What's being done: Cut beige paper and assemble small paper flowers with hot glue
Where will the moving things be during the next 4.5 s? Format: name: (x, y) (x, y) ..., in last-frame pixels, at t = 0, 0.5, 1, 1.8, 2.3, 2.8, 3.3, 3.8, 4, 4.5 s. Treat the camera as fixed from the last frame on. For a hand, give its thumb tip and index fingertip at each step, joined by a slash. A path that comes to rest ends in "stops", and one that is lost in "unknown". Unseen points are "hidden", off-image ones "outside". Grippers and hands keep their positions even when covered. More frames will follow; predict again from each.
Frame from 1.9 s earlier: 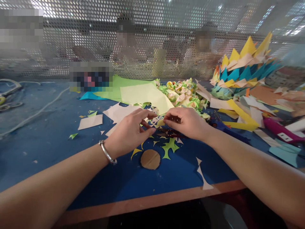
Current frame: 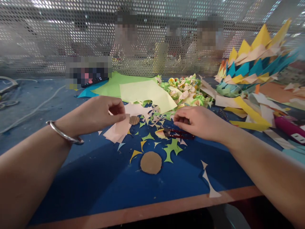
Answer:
beige paper rectangle: (122, 126) (154, 121) (150, 120) (153, 114) (151, 114) (146, 114) (146, 115) (147, 117) (148, 117) (149, 119)
dark red-handled snips: (176, 134) (175, 134) (174, 132) (176, 122) (173, 116) (175, 111) (169, 116) (167, 118) stops
left hand: (128, 117)/(123, 118) (152, 111)/(146, 112) (156, 122)/(155, 123) (155, 114)/(151, 119) (157, 114)/(152, 119) (153, 116)/(154, 118) (153, 115)/(156, 119) (154, 117)/(155, 120) (154, 117)/(155, 120) (155, 118)/(152, 122)
right hand: (177, 124)/(179, 126) (180, 132)/(181, 134) (179, 130)/(174, 128) (165, 127)/(164, 126) (174, 110)/(172, 127) (178, 108)/(167, 122) (166, 122)/(172, 129) (167, 121)/(175, 131) (167, 121)/(176, 131) (167, 122)/(173, 131)

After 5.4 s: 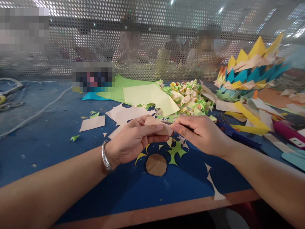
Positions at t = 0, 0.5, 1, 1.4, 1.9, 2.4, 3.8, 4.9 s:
beige paper rectangle: (159, 126) (160, 130) (159, 128) (162, 131) (165, 131) (167, 132) (171, 140) (173, 142)
dark red-handled snips: (173, 123) (173, 125) (172, 124) (172, 125) (176, 125) (178, 126) (179, 130) (179, 130)
left hand: (166, 126)/(163, 128) (169, 129)/(167, 135) (163, 127)/(163, 129) (167, 127)/(163, 133) (166, 128)/(169, 134) (167, 130)/(169, 136) (171, 136)/(174, 142) (170, 138)/(169, 145)
right hand: (172, 127)/(180, 136) (171, 129)/(179, 137) (172, 127)/(180, 136) (171, 129)/(180, 137) (171, 128)/(180, 137) (172, 128)/(183, 137) (170, 134)/(179, 141) (170, 134)/(180, 141)

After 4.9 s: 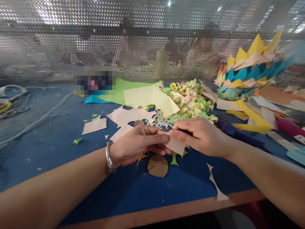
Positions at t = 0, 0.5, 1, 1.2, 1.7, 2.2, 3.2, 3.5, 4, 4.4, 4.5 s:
beige paper rectangle: (173, 142) (142, 142) (128, 140) (123, 136) stops
dark red-handled snips: (179, 130) (177, 121) (183, 119) (183, 119) (185, 121) (184, 128) hidden hidden hidden hidden hidden
thin beige paper strip: hidden hidden hidden hidden (152, 114) (158, 112) (162, 122) (165, 123) (168, 125) stops
left hand: (171, 138)/(170, 145) (151, 134)/(138, 140) (146, 124)/(142, 124) (148, 124)/(144, 123) (150, 120)/(147, 124) (166, 115)/(159, 111) (172, 126)/(166, 123) (176, 130)/(166, 122) (174, 133)/(167, 120) stops
right hand: (170, 135)/(180, 141) (174, 125)/(184, 134) (175, 124)/(189, 129) (175, 124)/(188, 128) (175, 125)/(190, 129) (175, 129)/(184, 126) (172, 127)/(174, 129) stops

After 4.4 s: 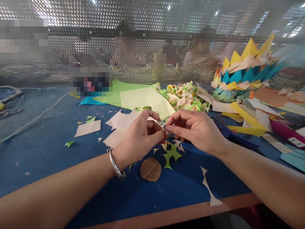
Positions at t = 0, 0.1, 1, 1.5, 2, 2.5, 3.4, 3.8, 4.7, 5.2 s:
thin beige paper strip: (162, 127) (163, 128) (166, 131) (166, 128) (167, 129) (166, 127) (158, 121) (159, 123) (161, 130) (162, 136)
left hand: (166, 133)/(159, 121) (165, 136)/(160, 121) (172, 139)/(165, 123) (171, 137)/(165, 125) (168, 138)/(166, 124) (169, 135)/(164, 122) (163, 123)/(155, 118) (164, 124)/(158, 121) (164, 121)/(163, 132) (168, 129)/(164, 137)
right hand: (164, 130)/(168, 129) (165, 130)/(167, 130) (164, 134)/(171, 128) (165, 132)/(167, 129) (166, 132)/(170, 131) (165, 130)/(171, 131) (188, 130)/(190, 133) (190, 133)/(191, 134) (179, 133)/(182, 134) (179, 134)/(182, 136)

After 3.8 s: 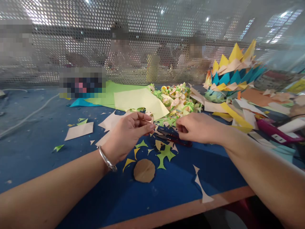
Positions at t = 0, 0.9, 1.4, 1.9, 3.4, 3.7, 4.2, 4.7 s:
thin beige paper strip: (152, 124) (155, 131) (156, 136) (157, 133) (154, 136) (153, 137) (155, 133) (157, 135)
thin blue quilling stick: (171, 132) (165, 131) (164, 133) (164, 132) (164, 133) (164, 135) (164, 132) (164, 135)
left hand: (157, 125)/(152, 122) (157, 122)/(156, 133) (161, 130)/(157, 138) (157, 128)/(155, 138) (160, 131)/(157, 134) (158, 131)/(157, 133) (158, 134)/(158, 130) (159, 137)/(160, 134)
right hand: (183, 133)/(184, 134) (172, 133)/(175, 134) (172, 135)/(175, 136) (172, 133)/(173, 136) (168, 137)/(174, 141) (169, 137)/(173, 141) (167, 137)/(172, 139) (167, 137)/(174, 141)

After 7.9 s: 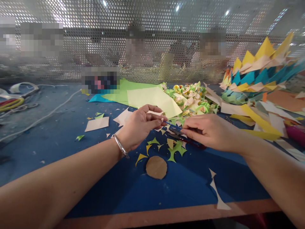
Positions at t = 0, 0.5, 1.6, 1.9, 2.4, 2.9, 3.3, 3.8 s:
thin beige paper strip: (156, 114) (157, 114) (154, 113) (156, 116) (170, 123) stops
thin blue quilling stick: (174, 127) (173, 126) (171, 125) (175, 114) (177, 112) stops
left hand: (164, 122)/(161, 113) (166, 124)/(163, 116) (162, 119)/(159, 115) (166, 118)/(162, 115) (176, 126)/(172, 119) (175, 129)/(173, 120) stops
right hand: (182, 131)/(193, 137) (181, 130)/(188, 138) (180, 132)/(192, 140) (181, 125)/(185, 129) (176, 127)/(175, 127) (175, 128)/(176, 129) stops

